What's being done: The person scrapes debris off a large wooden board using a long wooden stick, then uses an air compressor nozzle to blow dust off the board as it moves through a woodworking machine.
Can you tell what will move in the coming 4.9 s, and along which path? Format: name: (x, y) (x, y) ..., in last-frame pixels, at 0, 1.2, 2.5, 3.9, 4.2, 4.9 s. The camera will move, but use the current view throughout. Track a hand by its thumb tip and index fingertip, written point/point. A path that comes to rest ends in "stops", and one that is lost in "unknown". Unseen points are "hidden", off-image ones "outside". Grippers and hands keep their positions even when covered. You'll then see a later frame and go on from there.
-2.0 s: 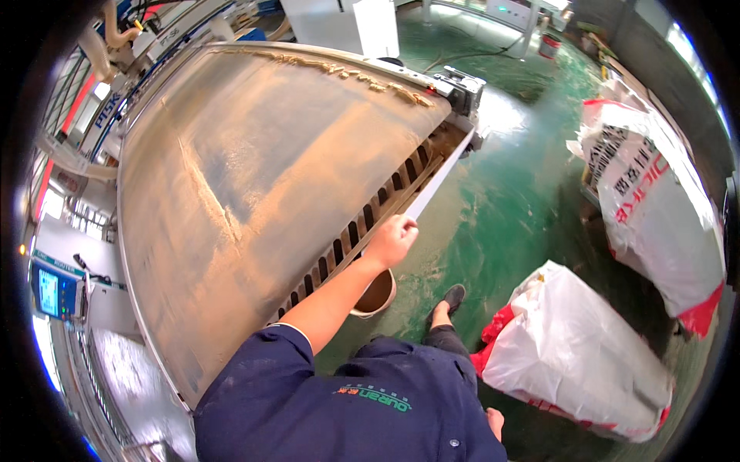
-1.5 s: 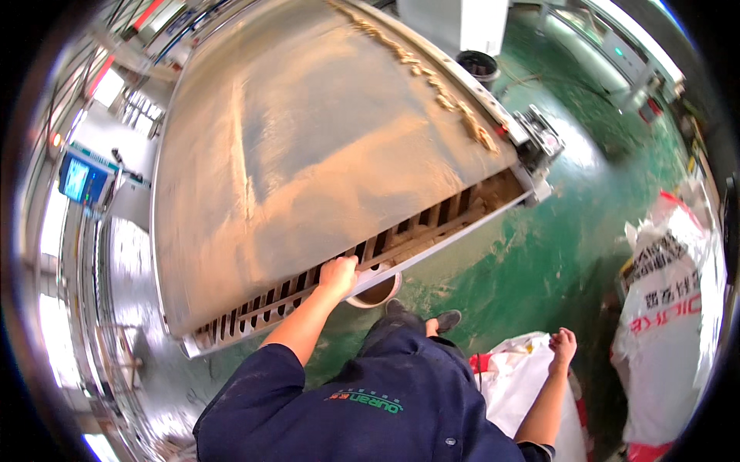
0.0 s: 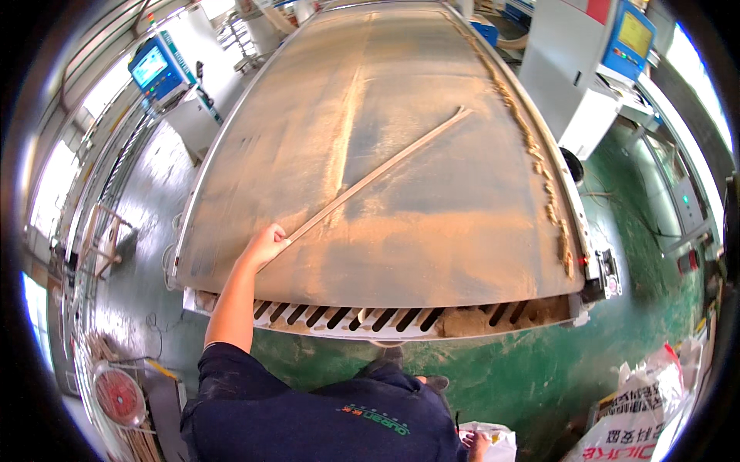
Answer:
long wooden stick: (370, 178) (430, 91) (440, 112) (433, 224) (434, 250) (412, 323)
left hand: (285, 244)/(278, 238) (394, 134)/(392, 132) (383, 152)/(384, 147) (320, 253)/(323, 245) (310, 270)/(315, 262) (300, 277)/(305, 277)
right hand: (475, 432)/(470, 428) (435, 456)/(430, 454) (400, 450)/(398, 448) (428, 435)/(428, 434) stops

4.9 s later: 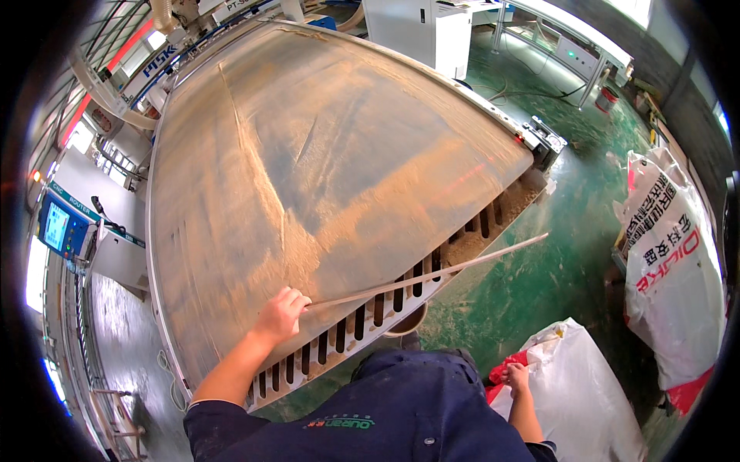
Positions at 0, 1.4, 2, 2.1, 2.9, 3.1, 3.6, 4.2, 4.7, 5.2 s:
long wooden stick: (425, 277) (268, 186) (314, 174) (349, 168) (554, 244) (601, 238) (622, 207) (586, 133) (539, 114) (470, 78)
left hand: (302, 310)/(306, 305) (265, 276)/(264, 275) (273, 276)/(271, 274) (281, 272)/(280, 269) (421, 247)/(427, 243) (481, 227)/(489, 222) (556, 158)/(561, 155) (519, 76)/(520, 75) (510, 75)/(503, 65) (545, 117)/(540, 120)
right hand: (509, 365)/(506, 364) (512, 357)/(511, 356) (512, 339)/(511, 338) (519, 326)/(518, 323) (634, 260)/(644, 235) (651, 268)/(659, 246) (669, 252)/(670, 247) (635, 198)/(636, 196) (600, 141)/(600, 139) (542, 100)/(540, 99)

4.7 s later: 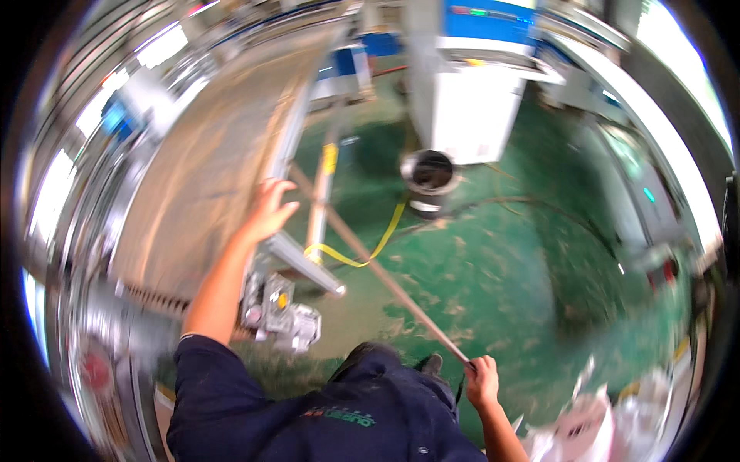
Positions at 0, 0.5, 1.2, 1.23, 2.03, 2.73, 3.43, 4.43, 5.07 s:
long wooden stick: (379, 271) (350, 177) (328, 74) (326, 69) (312, 51) (311, 53) (282, 74) (220, 141) (203, 195)
left hand: (293, 209)/(291, 192) (361, 281)/(359, 280) (309, 214)/(314, 217) (307, 210)/(312, 214) (278, 129)/(281, 134) (283, 118)/(287, 123) (291, 131)/(293, 134) (306, 134)/(307, 137) (314, 144)/(312, 147)
right hand: (468, 369)/(471, 366) (436, 251)/(436, 248) (369, 101)/(371, 102) (364, 95)/(366, 97) (321, 66)/(325, 68) (318, 69)/(321, 68) (299, 85)/(300, 82) (268, 142)/(262, 140) (250, 201)/(243, 197)

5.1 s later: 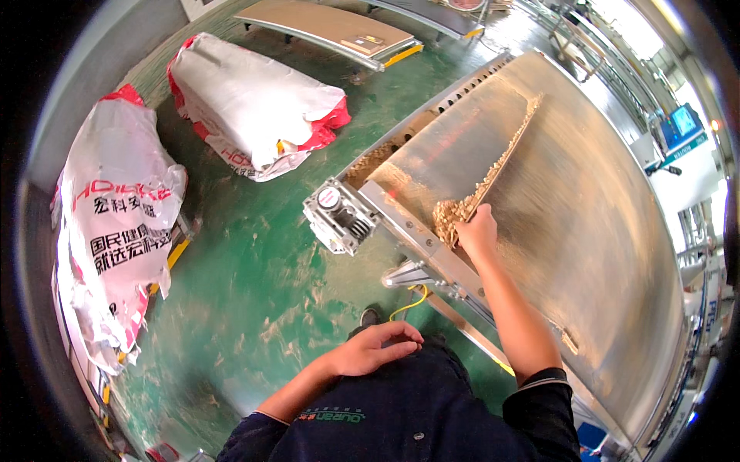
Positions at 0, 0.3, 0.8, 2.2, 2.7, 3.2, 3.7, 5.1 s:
long wooden stick: (504, 162) (475, 137) (441, 111) (643, 300) (635, 241) (617, 191) (559, 148) (517, 172)
left hand: (412, 347)/(420, 342) (390, 344)/(399, 339) (362, 342)/(370, 337) (497, 353)/(494, 350) (511, 360)/(506, 356) (511, 366)/(506, 363) (508, 371)/(503, 367) (361, 382)/(368, 377)
right hand: (460, 222)/(475, 217) (428, 185)/(442, 179) (390, 155)/(413, 146) (608, 333)/(620, 327) (617, 277)/(621, 271) (598, 228)/(602, 222) (544, 210)/(548, 200) (514, 247)/(527, 230)

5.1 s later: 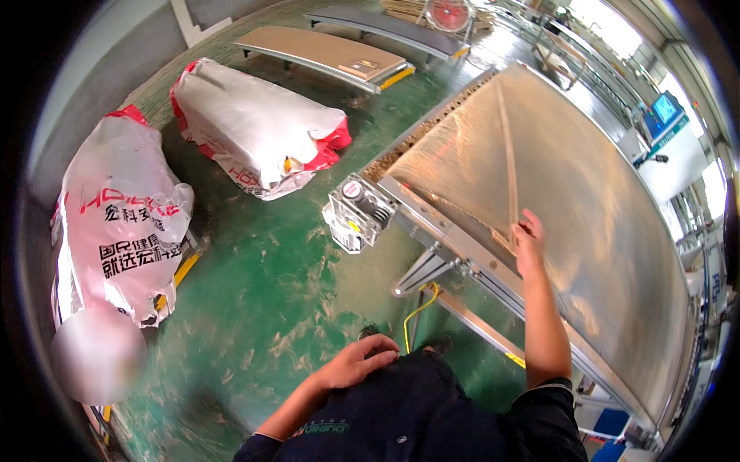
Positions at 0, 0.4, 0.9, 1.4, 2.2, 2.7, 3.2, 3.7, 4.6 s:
long wooden stick: (510, 162) (562, 208) (492, 156) (514, 148) (468, 135) (504, 148) (594, 263) (615, 298) (355, 460)
left hand: (391, 355)/(397, 352) (413, 356)/(417, 353) (379, 358)/(385, 353) (354, 349)/(361, 346) (338, 350)/(345, 346) (348, 330)/(355, 329) (416, 329)/(418, 327) (447, 360)/(446, 360) (360, 440)/(360, 437)
right hand: (515, 227)/(524, 212) (541, 265)/(548, 253) (461, 197)/(469, 189) (513, 202)/(516, 190) (423, 156)/(427, 153) (498, 188)/(499, 183) (553, 331)/(555, 319) (542, 363)/(549, 355) (255, 447)/(259, 449)

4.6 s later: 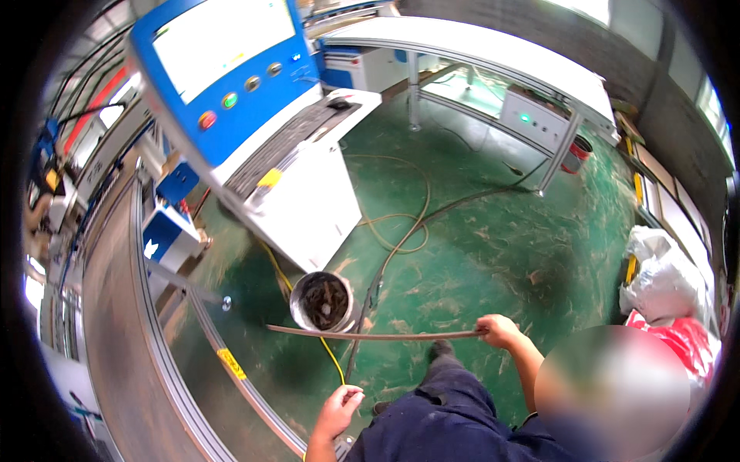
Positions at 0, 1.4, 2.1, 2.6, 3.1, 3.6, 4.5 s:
long wooden stick: (376, 336) (496, 92) (514, 59) (527, 63) (559, 68) (574, 71) (601, 90)
thin curved white strip: hidden hidden (571, 83) (571, 83) (589, 89) hidden hidden
left hand: (359, 395)/(360, 393) (489, 146)/(485, 150) (477, 119)/(474, 124) (483, 109)/(479, 113) (485, 119)/(481, 124) (497, 112)/(493, 117) (499, 108)/(494, 113)
right hand: (485, 335)/(481, 332) (542, 149)/(543, 149) (542, 80)/(543, 81) (548, 84)/(550, 85) (565, 84)/(566, 85) (577, 85)/(577, 87) (603, 104)/(604, 105)

